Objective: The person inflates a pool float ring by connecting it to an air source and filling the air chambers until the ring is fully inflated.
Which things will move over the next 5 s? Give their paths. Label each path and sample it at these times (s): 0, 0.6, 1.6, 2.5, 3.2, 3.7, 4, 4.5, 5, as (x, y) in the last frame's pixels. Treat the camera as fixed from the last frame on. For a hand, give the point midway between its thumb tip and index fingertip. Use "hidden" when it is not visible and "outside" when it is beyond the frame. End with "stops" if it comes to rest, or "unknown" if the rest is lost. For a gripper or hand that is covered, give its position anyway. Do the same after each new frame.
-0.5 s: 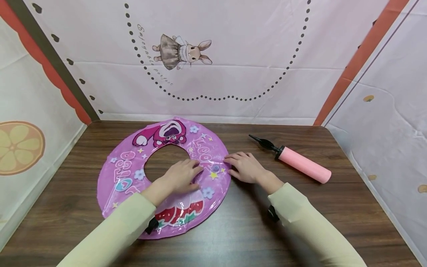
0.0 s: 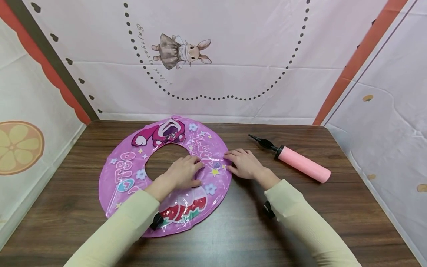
left hand: (200, 174) (202, 171) (213, 166) (213, 166) (212, 166) (214, 165) stops
right hand: (222, 162) (215, 165) (215, 164) (218, 164) (221, 165) (221, 164) (222, 165) (224, 163) (246, 153)

